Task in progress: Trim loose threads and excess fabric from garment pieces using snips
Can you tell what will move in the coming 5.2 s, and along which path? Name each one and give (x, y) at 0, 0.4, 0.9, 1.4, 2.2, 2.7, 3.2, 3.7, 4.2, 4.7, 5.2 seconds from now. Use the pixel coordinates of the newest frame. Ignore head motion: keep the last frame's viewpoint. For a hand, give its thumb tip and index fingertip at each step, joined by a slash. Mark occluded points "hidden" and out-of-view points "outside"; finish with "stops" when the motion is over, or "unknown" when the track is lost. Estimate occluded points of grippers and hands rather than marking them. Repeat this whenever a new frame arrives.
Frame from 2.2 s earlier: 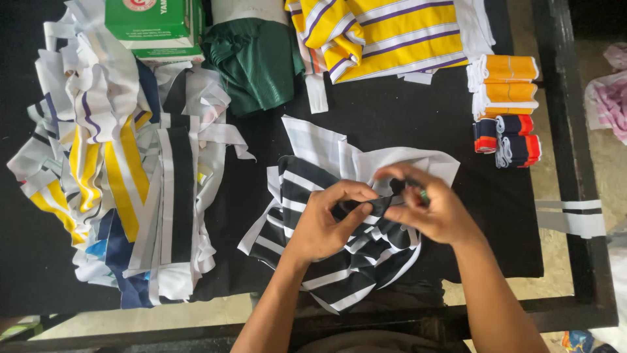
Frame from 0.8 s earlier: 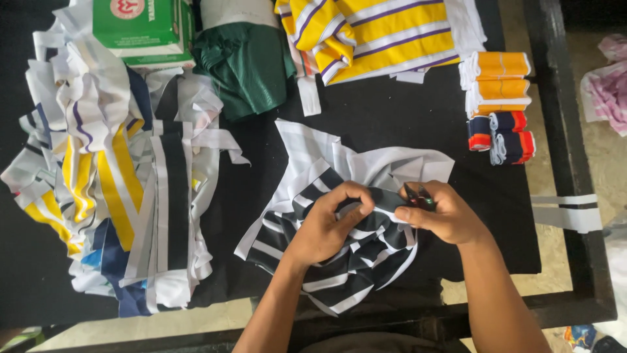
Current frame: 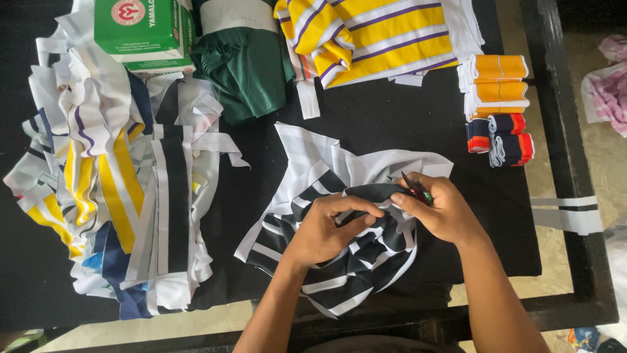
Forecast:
thread snips: (417, 190) (417, 186) (407, 197) (404, 206) (394, 199) (396, 201) stops
left hand: (376, 219)/(384, 210) (375, 214)/(374, 197) (373, 206)/(374, 191) (373, 209)/(373, 184) (380, 213)/(382, 186) (378, 211)/(382, 185) (379, 211)/(383, 185) stops
right hand: (395, 194)/(399, 205) (392, 192)/(387, 185) (413, 189)/(397, 216) (397, 211)/(383, 211) (395, 202)/(379, 200) (394, 204)/(378, 201) stops

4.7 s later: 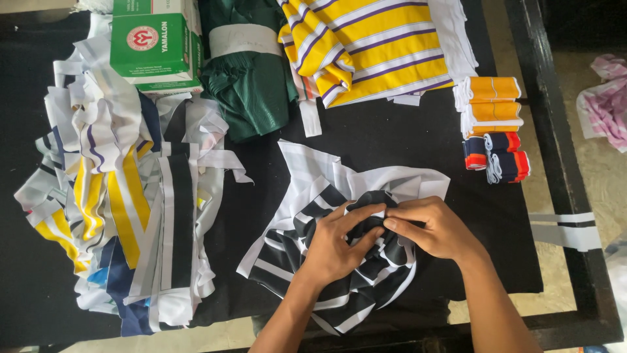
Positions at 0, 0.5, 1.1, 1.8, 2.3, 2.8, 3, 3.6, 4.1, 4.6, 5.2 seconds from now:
left hand: (384, 229)/(388, 202) (383, 228)/(387, 202) (384, 232)/(390, 204) (378, 231)/(382, 220) (383, 234)/(387, 222) stops
right hand: (388, 221)/(372, 213) (392, 222)/(374, 215) (391, 222)/(374, 217) (396, 229)/(379, 225) stops

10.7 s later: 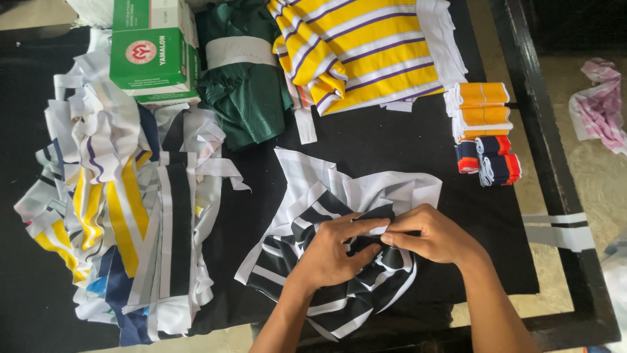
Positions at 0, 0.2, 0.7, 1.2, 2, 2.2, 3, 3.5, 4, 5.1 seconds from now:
thread snips: (403, 233) (403, 233) (400, 230) (400, 227) (405, 221) (404, 209) (428, 208) (420, 203) (427, 205) (403, 219)
left hand: (376, 247)/(389, 222) (371, 247)/(387, 222) (367, 236)/(386, 218) (374, 231)/(383, 217) (373, 233)/(380, 208) (366, 239)/(376, 198) (351, 227)/(350, 219) (346, 226)/(373, 222) (360, 231)/(376, 225) (358, 228)/(362, 211)
right hand: (390, 238)/(373, 233) (390, 238)/(373, 233) (397, 233)/(384, 239) (397, 231)/(383, 228) (409, 220)/(386, 225) (411, 203)/(383, 209) (404, 210)/(398, 210) (397, 197)/(393, 196) (413, 209)/(402, 211) (381, 224)/(369, 214)

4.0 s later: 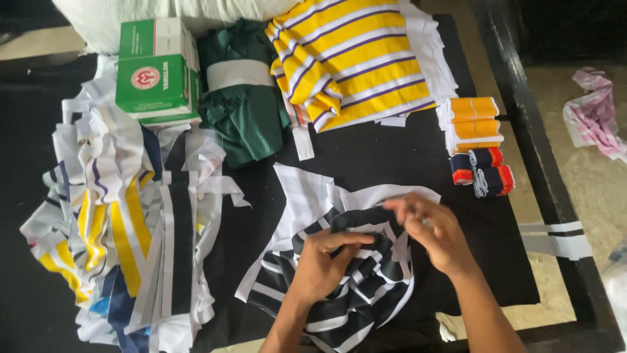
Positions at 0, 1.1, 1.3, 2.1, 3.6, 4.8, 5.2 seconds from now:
thread snips: (422, 218) (400, 232) (399, 232) stops
left hand: (358, 245)/(373, 238) (356, 242)/(359, 225) (356, 243)/(359, 227) (357, 240)/(360, 222) stops
right hand: (409, 222)/(398, 224) (378, 237)/(367, 227) (377, 237)/(366, 230) (375, 235)/(366, 227) (372, 234)/(366, 235) stops

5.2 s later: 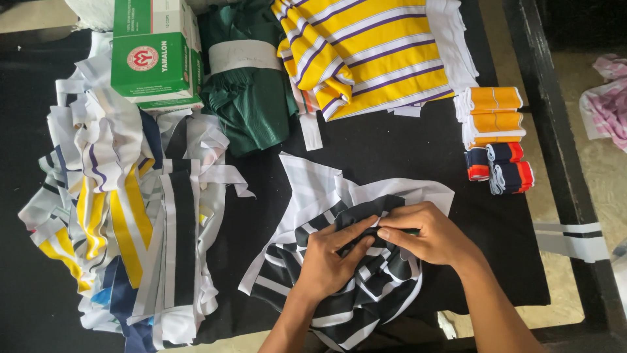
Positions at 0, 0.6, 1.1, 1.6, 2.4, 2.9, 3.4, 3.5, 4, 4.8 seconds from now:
thread snips: (405, 230) (404, 232) (407, 231) (404, 232) (404, 232) (408, 226) (415, 220) (428, 216) (442, 218) (427, 211)
left hand: (372, 241)/(373, 218) (374, 242)/(374, 218) (374, 243)/(374, 218) (375, 243)/(377, 217) (375, 243)/(376, 218) (372, 241)/(364, 201) (361, 240)/(366, 213) (353, 233)/(353, 208) (344, 230)/(331, 230) (365, 240)/(375, 232)
right hand: (382, 234)/(373, 231) (380, 235)/(376, 237) (385, 234)/(374, 230) (380, 235)/(372, 234) (380, 234)/(377, 240) (399, 235)/(384, 220) (389, 230)/(388, 227) (403, 226)/(406, 227) (419, 225)/(425, 232) (403, 218)/(403, 211)

